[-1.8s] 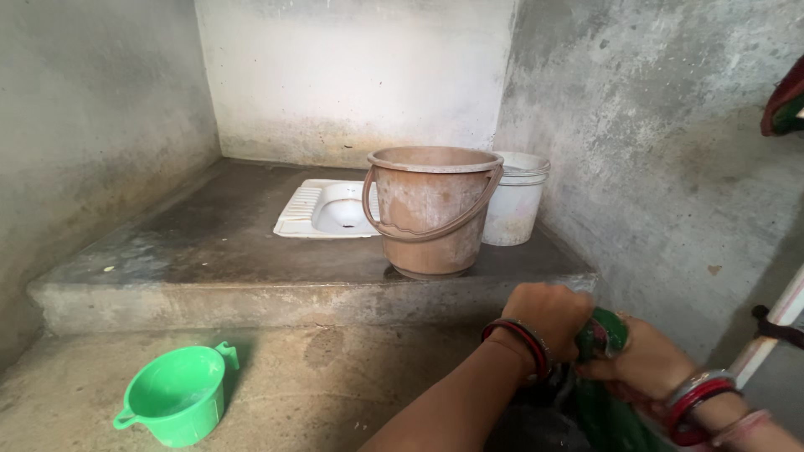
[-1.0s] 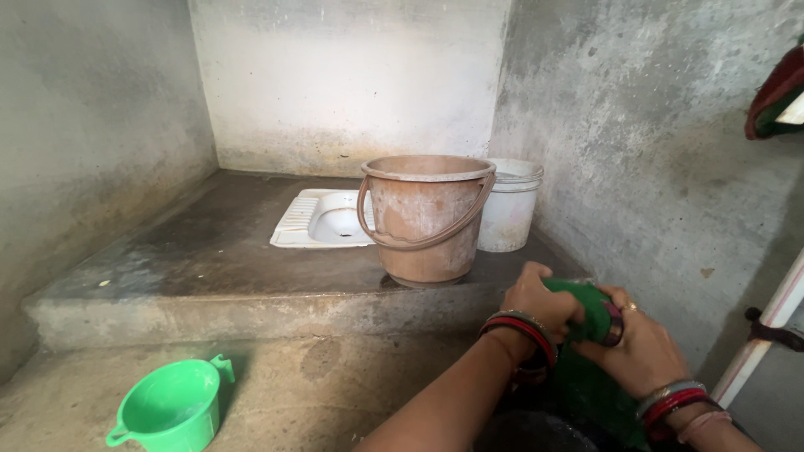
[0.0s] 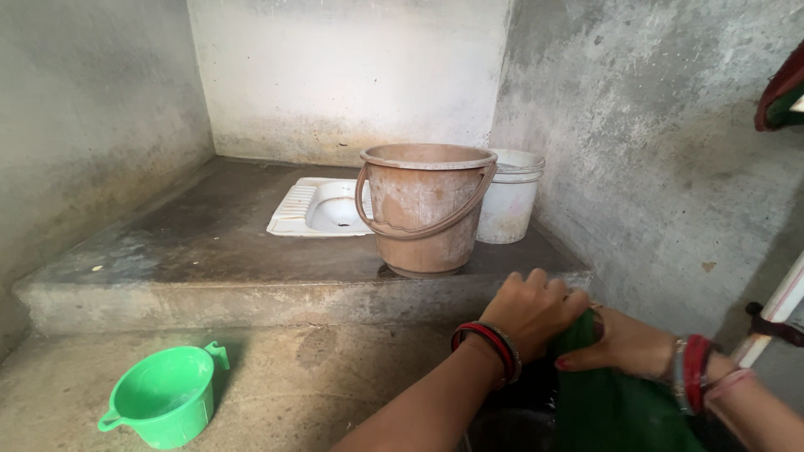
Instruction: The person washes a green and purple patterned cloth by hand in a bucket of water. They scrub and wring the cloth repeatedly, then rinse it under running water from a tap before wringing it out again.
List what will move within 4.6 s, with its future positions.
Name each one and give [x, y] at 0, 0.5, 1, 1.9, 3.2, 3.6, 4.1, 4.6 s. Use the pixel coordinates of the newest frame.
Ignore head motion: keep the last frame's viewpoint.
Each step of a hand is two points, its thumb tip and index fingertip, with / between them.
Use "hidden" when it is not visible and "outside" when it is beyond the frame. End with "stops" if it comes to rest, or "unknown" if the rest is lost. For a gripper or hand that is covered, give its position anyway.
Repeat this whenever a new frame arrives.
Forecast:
green and purple patterned cloth: [601, 389] [563, 378] [601, 351] [624, 377] [596, 328] [608, 321] [596, 314] [575, 304]
left hand: [565, 317]/[566, 302] [537, 353]/[535, 328] [579, 322]/[559, 274] [554, 347]/[576, 319] [586, 274]/[561, 233] [585, 241]/[595, 249] [579, 237]/[588, 245] [574, 244]/[570, 254]
right hand: [559, 362]/[558, 329] [540, 363]/[560, 305] [582, 339]/[577, 310] [644, 326]/[610, 343] [586, 331]/[600, 322] [612, 287]/[562, 326] [652, 286]/[563, 316] [565, 336]/[570, 326]

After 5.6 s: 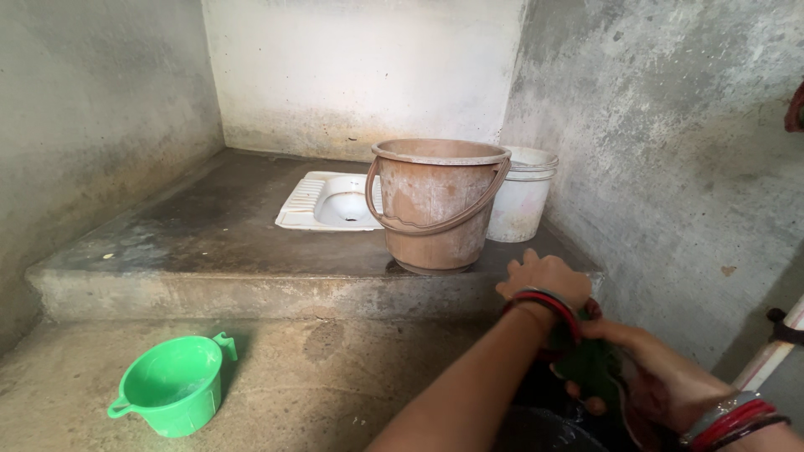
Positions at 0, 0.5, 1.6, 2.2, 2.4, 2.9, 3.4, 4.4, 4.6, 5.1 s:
green and purple patterned cloth: [590, 364] [606, 312] [592, 303] [593, 298] [584, 309] [588, 317] [577, 306] [589, 371] [587, 379] [593, 303]
left hand: [577, 285]/[554, 279] [531, 217]/[538, 219] [606, 266]/[577, 244] [586, 245]/[538, 231] [592, 265]/[522, 245] [540, 230]/[531, 215] [558, 229]/[573, 252] [574, 281]/[542, 222] [563, 287]/[551, 284] [510, 224]/[558, 237]
right hand: [585, 325]/[567, 351] [637, 280]/[572, 295] [564, 331]/[564, 317] [562, 330]/[623, 277] [546, 343]/[567, 313] [614, 309]/[569, 335] [601, 310]/[563, 347] [555, 353]/[562, 329] [570, 345]/[566, 372] [629, 297]/[571, 310]

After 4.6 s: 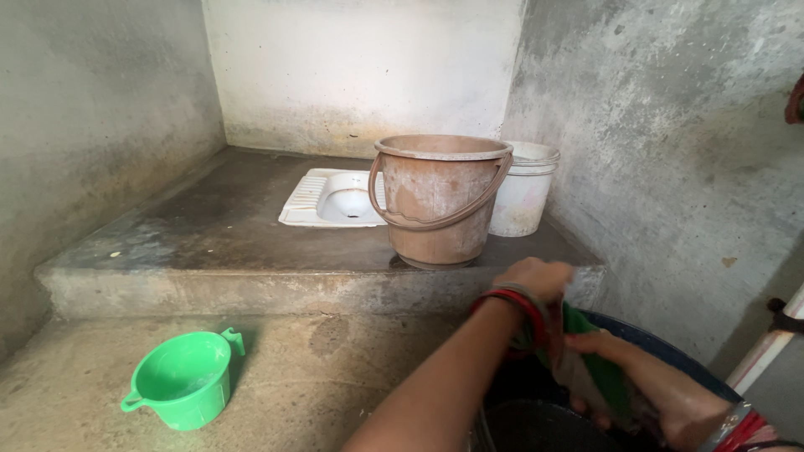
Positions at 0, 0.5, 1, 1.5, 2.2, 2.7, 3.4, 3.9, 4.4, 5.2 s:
green and purple patterned cloth: [590, 367] [597, 291] [575, 322] [595, 311] [593, 317] [566, 325] [588, 317] [588, 320] [639, 355] [609, 370]
left hand: [566, 277]/[554, 274] [515, 214]/[562, 227] [585, 261]/[575, 265] [588, 257]/[562, 243] [547, 234]/[548, 229] [560, 264]/[553, 255] [572, 262]/[560, 255] [584, 267]/[555, 258] [589, 333]/[635, 278] [600, 302]/[568, 255]
right hand: [574, 333]/[570, 360] [633, 285]/[575, 299] [562, 353]/[576, 365] [557, 360]/[597, 313] [628, 311]/[587, 319] [576, 342]/[569, 358] [565, 344]/[589, 335] [576, 324]/[590, 285] [648, 312]/[631, 323] [605, 334]/[602, 326]

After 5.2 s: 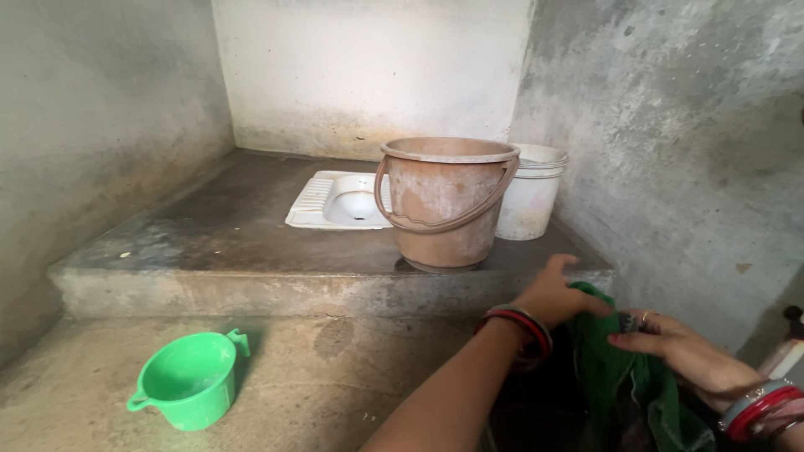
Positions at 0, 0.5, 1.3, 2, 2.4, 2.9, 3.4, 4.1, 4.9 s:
green and purple patterned cloth: [618, 377] [589, 392] [634, 388] [610, 387] [640, 398] [658, 403] [644, 387] [596, 395] outside
left hand: [609, 307]/[577, 258] [617, 381]/[575, 345] [608, 341]/[585, 322] [559, 351]/[556, 314] [614, 322]/[574, 315] [610, 358]/[598, 323] [603, 323]/[609, 308] [581, 395]/[559, 386] [538, 431]/[526, 438]
right hand: [614, 339]/[612, 331] [664, 330]/[655, 323] [679, 346]/[666, 338] [609, 390]/[579, 312] [633, 359]/[624, 343] [633, 347]/[651, 326] [645, 324]/[638, 324] [606, 390]/[614, 384] [539, 445]/outside

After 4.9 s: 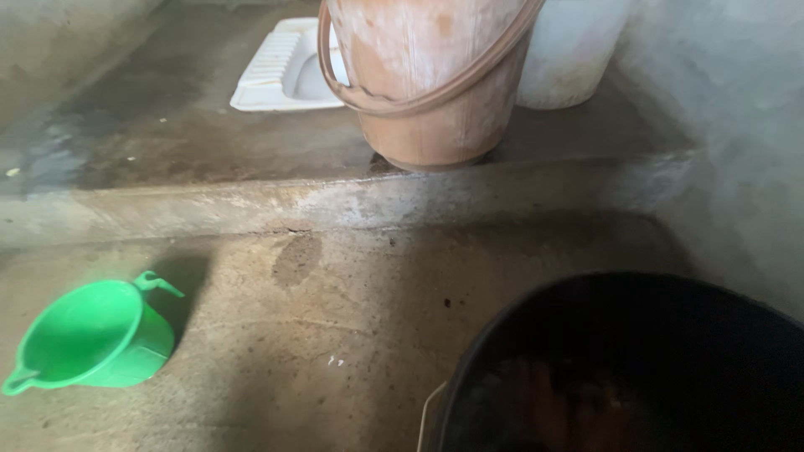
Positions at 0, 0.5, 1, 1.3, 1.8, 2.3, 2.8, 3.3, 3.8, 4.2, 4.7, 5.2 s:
green and purple patterned cloth: [572, 395] [590, 362] [745, 380] [677, 344] [585, 384] [595, 384] [717, 405] outside outside outside [762, 284] [756, 309]
left hand: [551, 372]/[535, 375] [580, 356]/[548, 358] [777, 330]/[734, 294] [685, 350]/[646, 348] [578, 390]/[562, 378] [590, 378]/[562, 380] [746, 268]/[705, 257] outside outside outside [787, 170]/[756, 105] outside/[721, 142]
right hand: [550, 377]/[556, 383] [601, 350]/[598, 351] [756, 270]/[750, 295] [666, 330]/[679, 337] [572, 400]/[588, 391] [591, 399]/[593, 399] [738, 268]/[744, 261] outside outside outside [797, 312]/outside [712, 267]/[709, 220]

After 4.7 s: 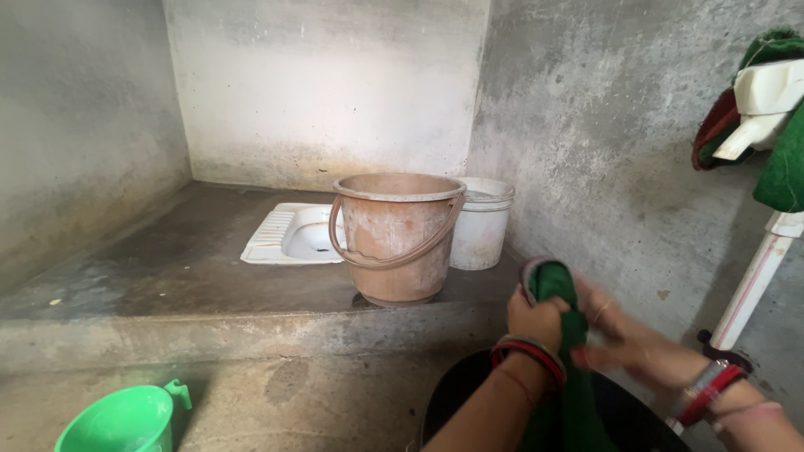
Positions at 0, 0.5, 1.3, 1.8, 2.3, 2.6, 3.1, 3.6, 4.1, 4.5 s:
green and purple patterned cloth: [565, 352] [579, 372] [584, 430] [566, 403] [581, 367] [604, 378] [613, 378] [561, 391] [562, 367] [576, 349]
left hand: [561, 300]/[548, 274] [602, 350]/[536, 289] [535, 394]/[536, 358] [568, 389]/[540, 386] [588, 412]/[576, 397] [599, 372]/[603, 356] [595, 417]/[639, 375] [504, 362]/[512, 336] [538, 380]/[522, 375] [567, 380]/[553, 383]
right hand: [569, 357]/[567, 283] [566, 357]/[562, 332] [541, 409]/[532, 387] [554, 385]/[554, 352] [561, 369]/[586, 322] [592, 352]/[578, 345] [590, 374]/[570, 402] [558, 398]/[542, 378] [547, 384]/[566, 344] [566, 367]/[575, 308]

